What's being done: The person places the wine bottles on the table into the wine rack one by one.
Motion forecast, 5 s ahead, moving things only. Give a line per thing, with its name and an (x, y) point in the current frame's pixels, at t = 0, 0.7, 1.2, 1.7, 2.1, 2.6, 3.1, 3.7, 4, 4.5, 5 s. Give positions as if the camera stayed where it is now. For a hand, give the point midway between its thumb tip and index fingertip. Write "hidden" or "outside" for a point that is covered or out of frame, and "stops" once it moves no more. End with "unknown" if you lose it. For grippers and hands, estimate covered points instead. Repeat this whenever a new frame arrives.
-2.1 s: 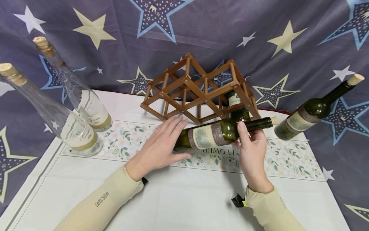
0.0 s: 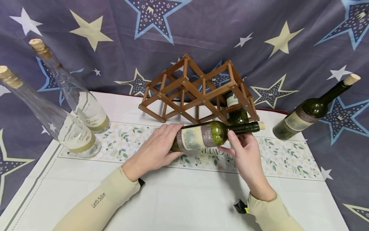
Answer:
dark green wine bottle: (208, 135) (203, 135) (201, 137) (200, 140) (200, 143) (200, 147) (199, 149) (199, 151) (200, 151) (201, 151) (203, 151)
left hand: (179, 139) (175, 138) (173, 139) (171, 141) (171, 143) (171, 146) (169, 147) (170, 146) (170, 145) (170, 142) (168, 139)
right hand: (224, 127) (228, 139) (228, 137) (220, 138) (215, 142) (214, 145) (214, 148) (215, 151) (215, 154) (216, 157) (218, 159)

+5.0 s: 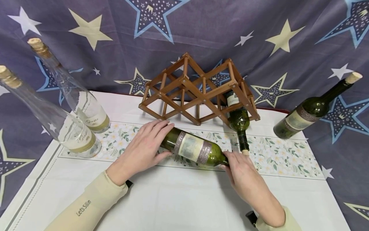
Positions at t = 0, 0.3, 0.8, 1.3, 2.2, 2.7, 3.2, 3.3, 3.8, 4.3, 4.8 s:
dark green wine bottle: (204, 151) (204, 151) (206, 149) (209, 149) (213, 147) (216, 145) (219, 143) (219, 143) (219, 141) (217, 139) (212, 136)
left hand: (168, 139) (166, 137) (163, 136) (160, 137) (154, 138) (151, 139) unknown
right hand: (218, 158) (218, 159) (218, 161) (218, 161) (222, 161) (225, 160) (227, 159) (227, 159) (226, 158) (224, 158) (217, 159)

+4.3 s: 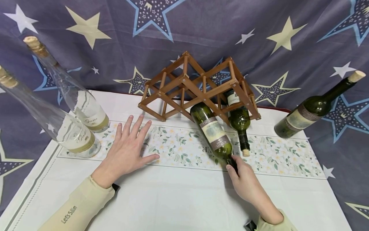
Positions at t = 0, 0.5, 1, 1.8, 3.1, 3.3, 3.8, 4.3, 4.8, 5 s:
dark green wine bottle: (217, 139) (212, 135) (207, 132) (203, 124) (201, 114) (200, 112) (201, 110) stops
right hand: (224, 158) (218, 159) (210, 158) (202, 153) (197, 139) (197, 137) (197, 133) (197, 131) stops

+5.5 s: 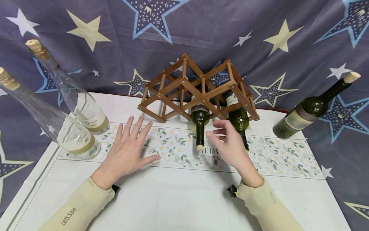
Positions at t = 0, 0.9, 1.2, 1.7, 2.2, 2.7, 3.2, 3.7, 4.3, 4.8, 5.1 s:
dark green wine bottle: (306, 114) (306, 114) (306, 114) (305, 113) (306, 113) (307, 113) (308, 114) (311, 114) (318, 112) (312, 110) (297, 111)
right hand: (206, 128) (246, 119) (263, 119) (289, 120) (300, 117) (300, 113) (300, 114) (302, 114) (305, 111) (296, 108) (282, 108)

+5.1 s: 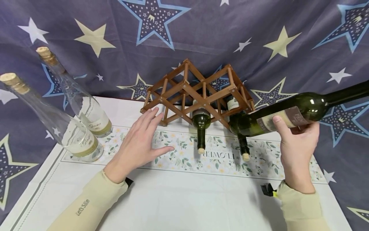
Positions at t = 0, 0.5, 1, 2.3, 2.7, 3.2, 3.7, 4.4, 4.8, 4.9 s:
dark green wine bottle: (296, 114) (272, 116) (247, 120) (213, 131) (211, 132) (209, 130) (205, 130) (198, 131) (198, 135) (198, 136)
left hand: (164, 130) (170, 131) (179, 133) (188, 138) (188, 137) (185, 135) (180, 134) (175, 134) (173, 138) (173, 139)
right hand: (281, 111) (256, 114) (234, 119) (199, 132) (198, 133) (199, 132) (207, 135) (223, 135) stops

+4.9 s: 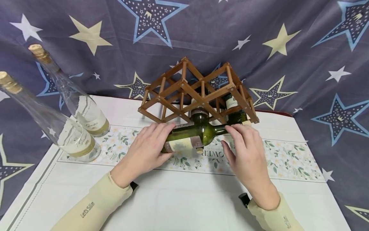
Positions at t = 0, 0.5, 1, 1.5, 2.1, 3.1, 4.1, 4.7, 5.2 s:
dark green wine bottle: (196, 136) (196, 140) (196, 143) (198, 142) (207, 141) (219, 140) (238, 139) (248, 136) (251, 134)
left hand: (171, 138) (170, 141) (170, 143) (169, 140) (166, 135) (159, 133) (153, 138) (152, 140) (150, 141)
right hand: (220, 133) (213, 135) (211, 138) (214, 140) (222, 141) (236, 146) (255, 152) (262, 153) (264, 152)

